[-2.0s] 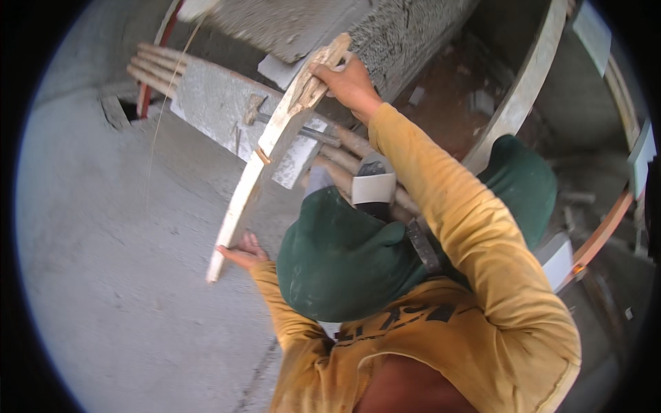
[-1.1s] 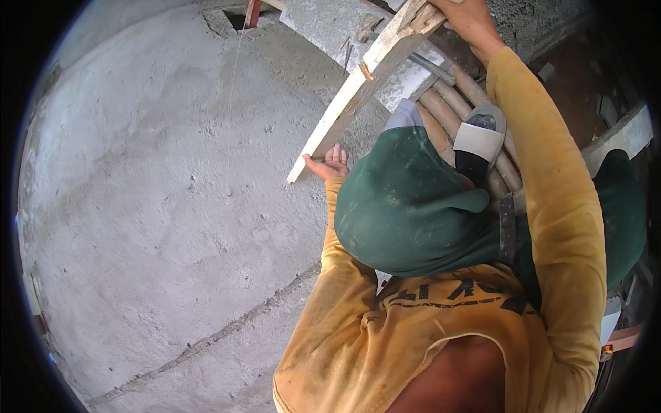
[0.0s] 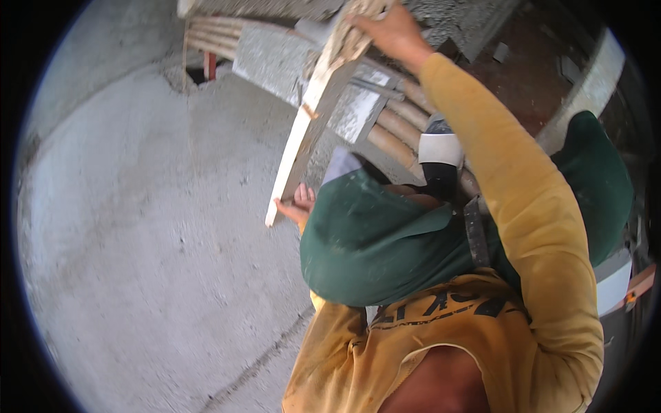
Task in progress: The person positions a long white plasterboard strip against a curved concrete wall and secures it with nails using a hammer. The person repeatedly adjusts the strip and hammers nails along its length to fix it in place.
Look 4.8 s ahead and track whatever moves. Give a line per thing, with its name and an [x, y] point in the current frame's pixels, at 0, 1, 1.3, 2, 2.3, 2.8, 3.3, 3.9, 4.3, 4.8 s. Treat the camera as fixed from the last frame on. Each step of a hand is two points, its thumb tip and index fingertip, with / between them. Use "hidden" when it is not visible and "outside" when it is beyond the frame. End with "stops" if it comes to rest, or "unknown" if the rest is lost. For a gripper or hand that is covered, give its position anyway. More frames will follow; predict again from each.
long whitish wooden plank: [307, 124] [303, 125] [297, 126] [293, 130] [294, 130] [292, 130] [289, 132] [296, 129] [305, 127] [306, 130]
left hand: [274, 202]/[291, 195] [334, 214]/[356, 217] [287, 219]/[310, 217] [263, 221]/[287, 215] [262, 220]/[285, 214] [260, 221]/[283, 213] [268, 218]/[285, 209] [267, 207]/[289, 201] [271, 202]/[293, 197] [274, 202]/[294, 196]
right hand: [349, 16]/[375, 1] [342, 22]/[377, 11] [340, 23]/[375, 13] [341, 24]/[373, 19] [342, 23]/[373, 18] [341, 23]/[373, 19] [342, 23]/[372, 19] [343, 24]/[372, 17] [355, 19]/[378, 5] [357, 15]/[365, 5]

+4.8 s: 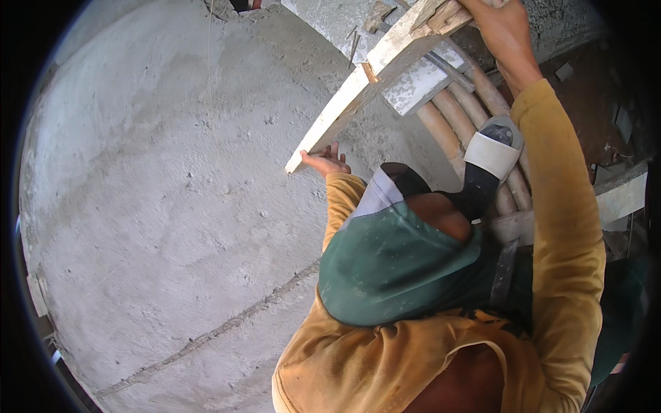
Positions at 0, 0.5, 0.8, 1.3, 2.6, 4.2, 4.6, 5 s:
long whitish wooden plank: [356, 88] [357, 89] [359, 87] [359, 87] [362, 101] hidden [385, 220] [373, 193]
left hand: [299, 151]/[321, 148] [299, 151]/[318, 146] [299, 151]/[317, 147] [298, 151]/[320, 148] [289, 165]/[298, 158] [537, 188]/[516, 66] [416, 187]/[367, 162] [413, 221]/[387, 204]

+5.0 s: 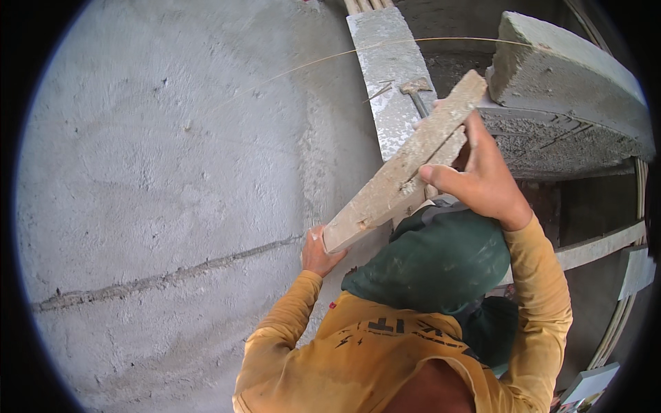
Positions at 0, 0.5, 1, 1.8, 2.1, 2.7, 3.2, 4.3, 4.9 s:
long whitish wooden plank: [377, 201] [348, 203] [290, 157] [322, 125] [359, 113] [417, 110] stops
metal-handled hatchet hammer: [418, 102] [418, 102] [418, 102] [422, 108] [426, 110] [432, 118] [431, 131] [443, 155] [444, 137]
steel nail: hidden hidden hidden [384, 94] [384, 94] [384, 94] [387, 93] [410, 96] [414, 97]
left hand: [347, 249]/[328, 227] [337, 264]/[315, 244] [300, 196]/[270, 192] [331, 160]/[317, 163] [361, 146]/[353, 147] [419, 121]/[402, 120] [382, 97]/[379, 95] [407, 98]/[406, 95] [411, 104]/[411, 99]
right hand: [428, 170]/[435, 107] [388, 143]/[377, 122] [399, 133]/[402, 123] [423, 128]/[433, 117] [429, 130]/[440, 125] [423, 135]/[437, 135] [427, 148]/[439, 147] [443, 177]/[453, 171] [442, 156]/[452, 145]

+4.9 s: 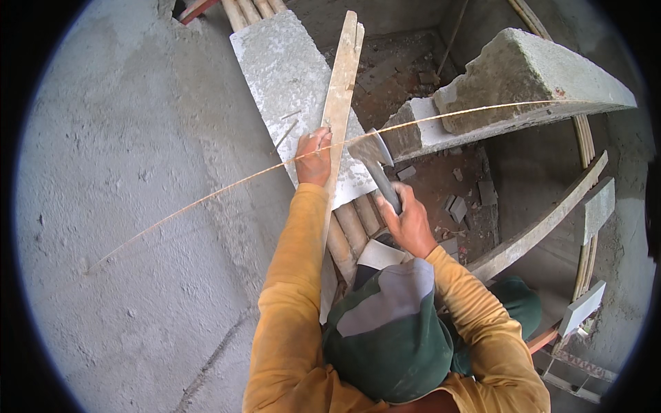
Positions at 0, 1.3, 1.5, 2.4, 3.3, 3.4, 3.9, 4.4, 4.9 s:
long whitish wooden plank: [334, 142] [334, 138] [334, 140] [335, 136] [330, 144] [330, 145] [329, 147] [343, 144] [362, 147]
metal-handled hatchet hammer: [379, 176] [355, 146] [352, 141] [356, 135] [372, 159] [369, 147] [381, 169] [382, 184] [382, 186]
steel nail: [329, 128] hidden hidden hidden [331, 134] [331, 134] [331, 134] [359, 142] [379, 151]
left hand: [327, 136]/[325, 130] [329, 139]/[328, 133] [329, 139]/[329, 133] [329, 138]/[329, 132] [337, 163]/[314, 144] [341, 172]/[312, 150] [330, 197]/[291, 181] [327, 243]/[311, 236] [345, 249]/[320, 233]
right hand: [383, 201]/[390, 182] [368, 174]/[374, 145] [365, 174]/[370, 147] [373, 164]/[377, 138] [379, 183]/[384, 158] [377, 180]/[383, 153] [388, 194]/[392, 169] [393, 208]/[395, 189] [392, 208]/[395, 189]

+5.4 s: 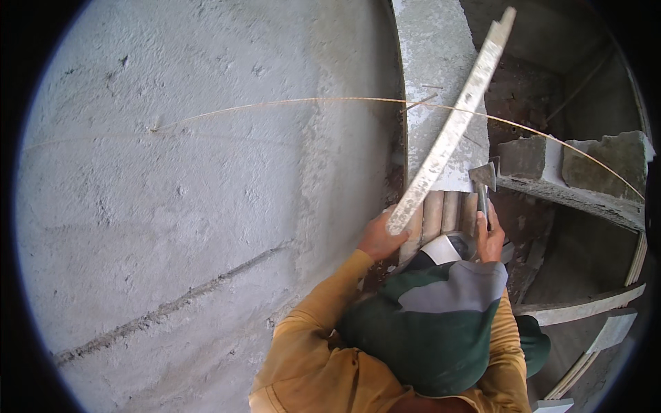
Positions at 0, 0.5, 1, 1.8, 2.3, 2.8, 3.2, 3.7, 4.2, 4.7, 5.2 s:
long whitish wooden plank: [451, 132] [301, 125] [282, 135] [385, 127] [417, 214] [453, 308] [497, 365] [490, 398] outside outside outside
metal-handled hatchet hammer: [482, 194] [476, 199] [451, 184] [447, 176] [477, 254] [504, 351] outside outside outside hidden hidden
left hand: [409, 231]/[397, 208] [309, 216]/[299, 209] [290, 227]/[283, 220] [454, 274]/[425, 257] [339, 364]/[302, 313] unknown
right hand: [481, 214]/[488, 201] [464, 207]/[469, 208] [441, 194]/[447, 193] [425, 221]/[431, 209] [460, 311]/[463, 294] [481, 400]/[489, 373] outside outside outside unknown

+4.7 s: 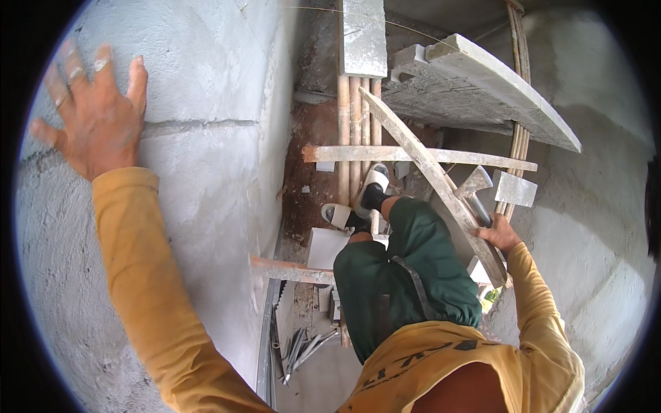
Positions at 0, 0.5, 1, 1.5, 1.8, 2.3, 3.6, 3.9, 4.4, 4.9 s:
long whitish wooden plank: [436, 176] [434, 155] [342, 64] [283, 32] [273, 41] [267, 46] [257, 47] stops
metal-handled hatchet hammer: [476, 203] [472, 173] [360, 69] [299, 49] [319, 33] [290, 19] [281, 17] stops
steel nail: hidden hidden hidden [295, 17] [287, 27] [280, 37] [271, 36] stops
left hand: [125, 67]/[98, 51] [132, 67]/[107, 57] [123, 87]/[89, 70] [299, 84]/[277, 81] [277, 94]/[261, 90] [262, 104]/[247, 96] [243, 123]/[235, 136] stops
right hand: [474, 232]/[477, 221] [469, 206]/[474, 197] [348, 81]/[360, 91] [285, 58]/[289, 61] [309, 33]/[304, 42] [277, 21]/[277, 26] [266, 20]/[269, 25] stops

